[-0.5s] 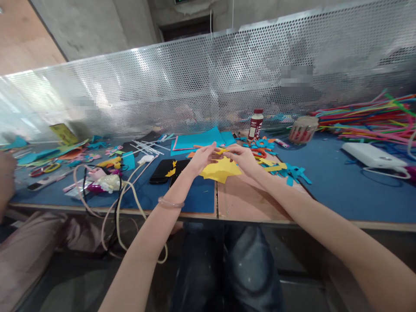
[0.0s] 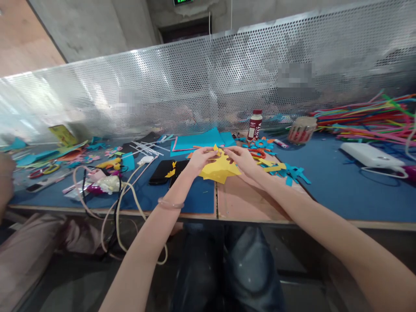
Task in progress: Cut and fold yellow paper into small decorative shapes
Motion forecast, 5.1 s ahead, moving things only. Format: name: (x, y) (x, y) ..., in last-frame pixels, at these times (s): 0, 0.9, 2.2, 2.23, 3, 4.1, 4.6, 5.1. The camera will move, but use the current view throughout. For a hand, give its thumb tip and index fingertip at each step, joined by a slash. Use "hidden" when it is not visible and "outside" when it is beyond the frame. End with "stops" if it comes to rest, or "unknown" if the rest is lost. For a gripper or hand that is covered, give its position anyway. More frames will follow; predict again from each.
small yellow paper cutout: (216, 150) (218, 152) (185, 173) stops
small yellow paper cutout: (220, 153) (221, 152) hidden hidden hidden (185, 159) (185, 161) (184, 163)
small yellow paper cutout: (174, 164) (174, 164) (174, 164) (174, 164) (174, 164) (178, 162) (179, 160) (183, 152)
left hand: (219, 152)/(219, 150) (222, 158)/(222, 156) (229, 175)/(229, 167) (227, 177)/(226, 169) (193, 184)/(192, 175) (177, 161)/(179, 160) (178, 158)/(180, 151) (180, 151)/(182, 148)
right hand: (226, 152)/(223, 151) (224, 153)/(222, 154) (221, 148)/(222, 150) (218, 148)/(219, 151) (204, 150)/(203, 153) (189, 159)/(189, 162) (181, 165)/(183, 159) (185, 150)/(184, 156)

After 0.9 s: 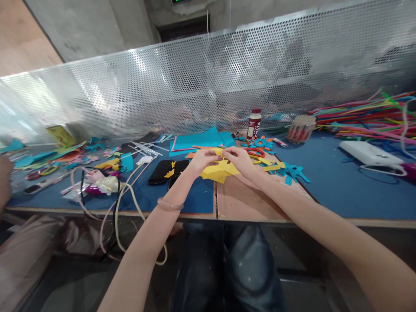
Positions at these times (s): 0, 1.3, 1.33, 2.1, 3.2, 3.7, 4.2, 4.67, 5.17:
small yellow paper cutout: (217, 152) (184, 173) stops
small yellow paper cutout: (220, 152) hidden hidden hidden (184, 158) (184, 161) stops
small yellow paper cutout: (173, 165) (173, 165) (173, 165) (173, 165) (177, 161) (178, 160) (182, 152) (173, 159) (173, 162)
left hand: (221, 157)/(221, 155) (228, 174)/(228, 167) (226, 176)/(225, 168) (192, 184)/(191, 174) (176, 161)/(178, 160) (177, 158)/(178, 151) (179, 151)/(180, 148) (173, 159)/(173, 159) (196, 160)/(196, 161)
right hand: (223, 152)/(221, 154) (220, 147)/(221, 150) (217, 148)/(218, 150) (203, 150)/(202, 152) (188, 159)/(188, 162) (180, 165)/(182, 159) (184, 150)/(183, 155) (211, 161)/(215, 149) (217, 167)/(221, 156)

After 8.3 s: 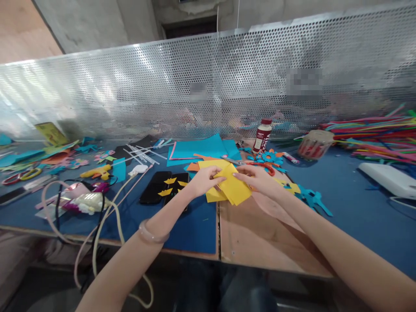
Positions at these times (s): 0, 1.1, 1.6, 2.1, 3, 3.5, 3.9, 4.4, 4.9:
yellow paper sheet: (233, 184) (235, 184) (235, 184) (237, 188) (229, 189) (220, 195) (216, 192) (215, 186) (221, 172)
left hand: (227, 178)/(227, 174) (228, 176)/(225, 173) (229, 176)/(225, 174) (230, 177)/(227, 176) (223, 177)/(219, 178) (229, 176)/(227, 179) (225, 174)/(223, 176) (221, 167)/(220, 169) (223, 174)/(224, 169)
right hand: (235, 175)/(232, 175) (236, 173)/(234, 174) (236, 174)/(234, 174) (238, 170)/(236, 174) (234, 176)/(231, 181) (224, 182)/(228, 192) (223, 190)/(228, 196) (223, 193)/(235, 198) (230, 187)/(233, 188)

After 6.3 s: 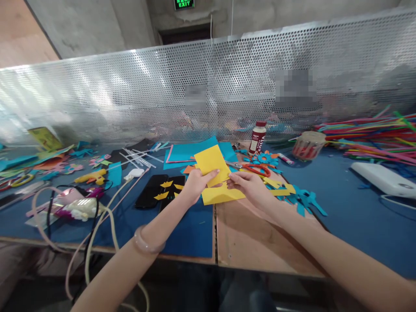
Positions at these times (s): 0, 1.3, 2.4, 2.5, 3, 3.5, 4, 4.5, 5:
yellow paper sheet: (212, 165) (216, 165) (223, 184) (221, 183) (213, 175) (209, 168) (203, 163) (225, 176) (219, 174)
red and yellow scissors: (255, 170) (255, 170) (255, 170) (255, 170) (250, 175) (249, 170) (253, 165) (254, 174) (252, 182)
left hand: (221, 171)/(221, 166) (223, 173)/(224, 171) (216, 177)/(216, 178) (216, 175)/(216, 172) (213, 173)/(214, 171) (208, 169)/(209, 168) (202, 167)/(202, 164) (217, 177)/(218, 161) (213, 175)/(212, 172)
right hand: (232, 176)/(228, 178) (228, 178)/(230, 186) (233, 177)/(231, 177) (232, 178)/(231, 177) (248, 172)/(252, 172) (251, 168)/(257, 163) (245, 163)/(248, 167) (232, 174)/(237, 176) unknown

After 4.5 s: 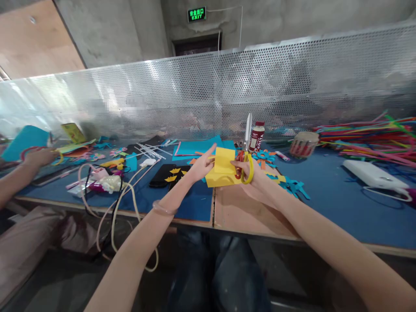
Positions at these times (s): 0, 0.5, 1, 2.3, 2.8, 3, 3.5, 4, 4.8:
red and yellow scissors: (247, 159) (246, 167) (244, 173) (258, 174) stops
left hand: (217, 161)/(219, 150) (214, 160)/(214, 160) (213, 159)/(214, 157) (216, 164)/(217, 151) (218, 163)/(220, 155) (218, 166)/(220, 154) (220, 174)/(219, 155) (220, 172)/(220, 154) (223, 169)/(221, 174)

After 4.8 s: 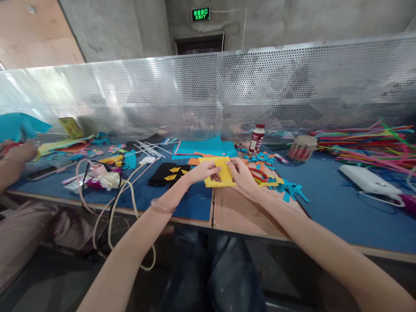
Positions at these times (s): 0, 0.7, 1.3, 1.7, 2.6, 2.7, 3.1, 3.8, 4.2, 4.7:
yellow paper sheet: (222, 168) (219, 162) (215, 162) (215, 165) (218, 162) (218, 162) (218, 163) (221, 164) (218, 160) (220, 160)
left hand: (223, 169)/(222, 174) (217, 162)/(216, 167) (211, 161)/(212, 162) (212, 163)/(213, 165) (216, 163)/(216, 166) (216, 163)/(216, 166) (217, 163)/(216, 168) (220, 167)/(217, 170) (219, 161)/(214, 164) (222, 165)/(220, 168)
right hand: (228, 163)/(225, 163) (229, 162)/(223, 161) (227, 164)/(224, 168) (225, 167)/(225, 171) (230, 162)/(228, 168) (229, 162)/(227, 168) (228, 162)/(227, 169) (225, 168)/(226, 171) (223, 169)/(223, 173) (222, 169)/(227, 175)

